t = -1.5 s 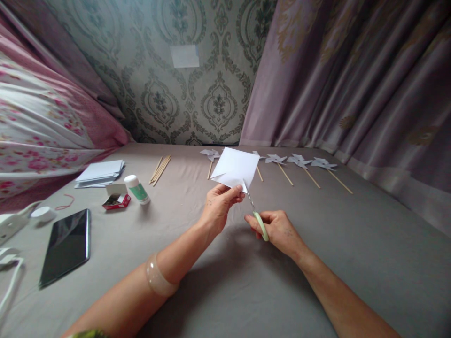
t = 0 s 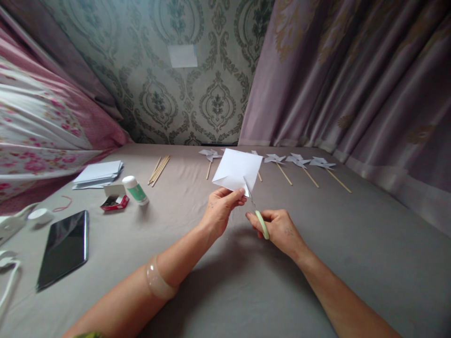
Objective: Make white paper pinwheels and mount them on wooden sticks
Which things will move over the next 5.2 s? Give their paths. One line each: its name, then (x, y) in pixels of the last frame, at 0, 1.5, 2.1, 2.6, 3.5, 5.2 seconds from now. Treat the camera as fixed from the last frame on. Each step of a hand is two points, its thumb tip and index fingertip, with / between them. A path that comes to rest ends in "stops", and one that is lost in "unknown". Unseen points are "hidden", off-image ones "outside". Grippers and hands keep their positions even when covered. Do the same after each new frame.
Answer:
white paper square: (237, 171) (251, 196) (262, 187) (247, 172) (241, 185) (245, 182)
green-handled scissors: (257, 212) (283, 192) (288, 191) (272, 182) (265, 192) (270, 192)
left hand: (248, 191)/(244, 194) (235, 203)/(238, 203) (228, 201)/(235, 188) (233, 205)/(240, 196) (236, 216)/(235, 219) unknown
right hand: (246, 217)/(258, 233) (269, 197)/(276, 208) (271, 195)/(281, 204) (255, 182)/(263, 194) (249, 193)/(258, 203) (252, 192)/(261, 204)

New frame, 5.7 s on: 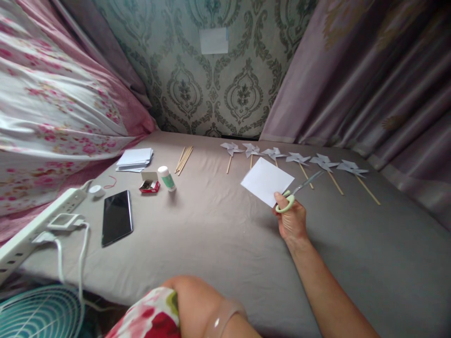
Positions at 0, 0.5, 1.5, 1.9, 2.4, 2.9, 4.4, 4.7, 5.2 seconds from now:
white paper square: (267, 182) (265, 182) (256, 182) (232, 168) (232, 170) (234, 170) (234, 170) (234, 169) (239, 173)
green-handled scissors: (292, 194) (290, 194) (279, 196) (259, 206) (249, 216) (251, 216) stops
right hand: (274, 193)/(281, 205) (274, 192)/(279, 205) (265, 195)/(264, 202) (250, 207)/(249, 217) (239, 220)/(247, 234) (240, 219)/(247, 232) (240, 216)/(251, 231) stops

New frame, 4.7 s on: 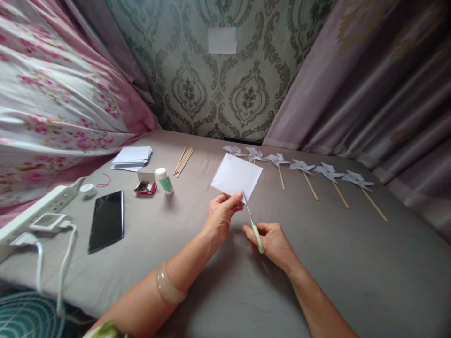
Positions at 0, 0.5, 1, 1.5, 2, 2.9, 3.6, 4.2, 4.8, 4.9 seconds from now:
white paper square: (237, 177) (243, 180) (243, 181) (243, 180) (231, 176) (260, 201) (261, 192) (240, 177) (243, 181) (243, 181)
green-handled scissors: (254, 226) (255, 225) (255, 225) (256, 224) (256, 225) (293, 208) (292, 208) (264, 220) (254, 229) (254, 229)
left hand: (245, 194)/(238, 199) (250, 198)/(244, 202) (251, 199)/(245, 203) (251, 199)/(245, 203) (238, 192)/(233, 193) (249, 204)/(245, 203) (261, 212)/(256, 208) (245, 195)/(238, 197) (249, 198)/(244, 199) (248, 198)/(244, 198)
right hand: (242, 227)/(252, 245) (243, 227)/(252, 242) (244, 226)/(254, 242) (244, 226)/(255, 243) (243, 226)/(249, 236) (277, 210)/(278, 220) (275, 206)/(273, 215) (254, 218)/(254, 232) (241, 233)/(250, 245) (241, 233)/(249, 245)

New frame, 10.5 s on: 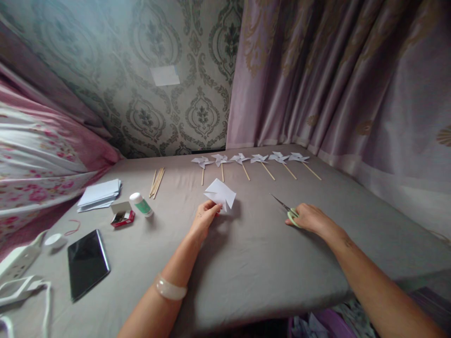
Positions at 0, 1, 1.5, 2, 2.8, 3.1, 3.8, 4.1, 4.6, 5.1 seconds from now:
white paper square: (221, 194) (226, 203) stops
white and green glue stick: (142, 205) (142, 205) (142, 205) (142, 205) (142, 205) (142, 205) (141, 205) (141, 204) (189, 192) (215, 199)
left hand: (224, 205)/(224, 205) (217, 210)/(217, 206) (222, 208)/(223, 205) (231, 218)/(232, 209) (180, 190)/(183, 190) (129, 205)/(119, 195) (149, 205)/(137, 201) (150, 203)/(143, 205) (196, 194)/(192, 195) (221, 199)/(214, 196)
right hand: (286, 220)/(296, 223) (288, 212)/(296, 217) (282, 206)/(284, 211) (235, 210)/(227, 203) (232, 211)/(227, 202) (232, 207)/(228, 199) (236, 203)/(231, 196) (236, 203)/(231, 197) (233, 203)/(230, 204) (232, 204)/(230, 197)

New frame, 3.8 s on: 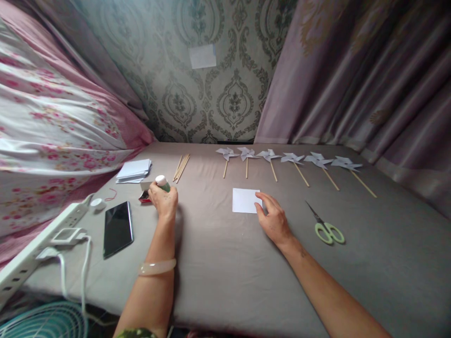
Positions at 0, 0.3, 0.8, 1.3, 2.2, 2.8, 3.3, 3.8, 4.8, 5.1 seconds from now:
white and green glue stick: (164, 186) (164, 185) (210, 183) (236, 195) (271, 187) (254, 185) (250, 189) stops
left hand: (171, 187)/(161, 182) (172, 186)/(166, 187) (217, 185)/(212, 185) (243, 197)/(235, 191) (237, 201)/(241, 202) (241, 208)/(242, 212) stops
right hand: (258, 203)/(254, 195) (258, 204)/(253, 195) (255, 203)/(251, 203) (254, 204)/(253, 195) (275, 187)/(277, 185) (251, 182)/(253, 173) (245, 188)/(244, 178) stops

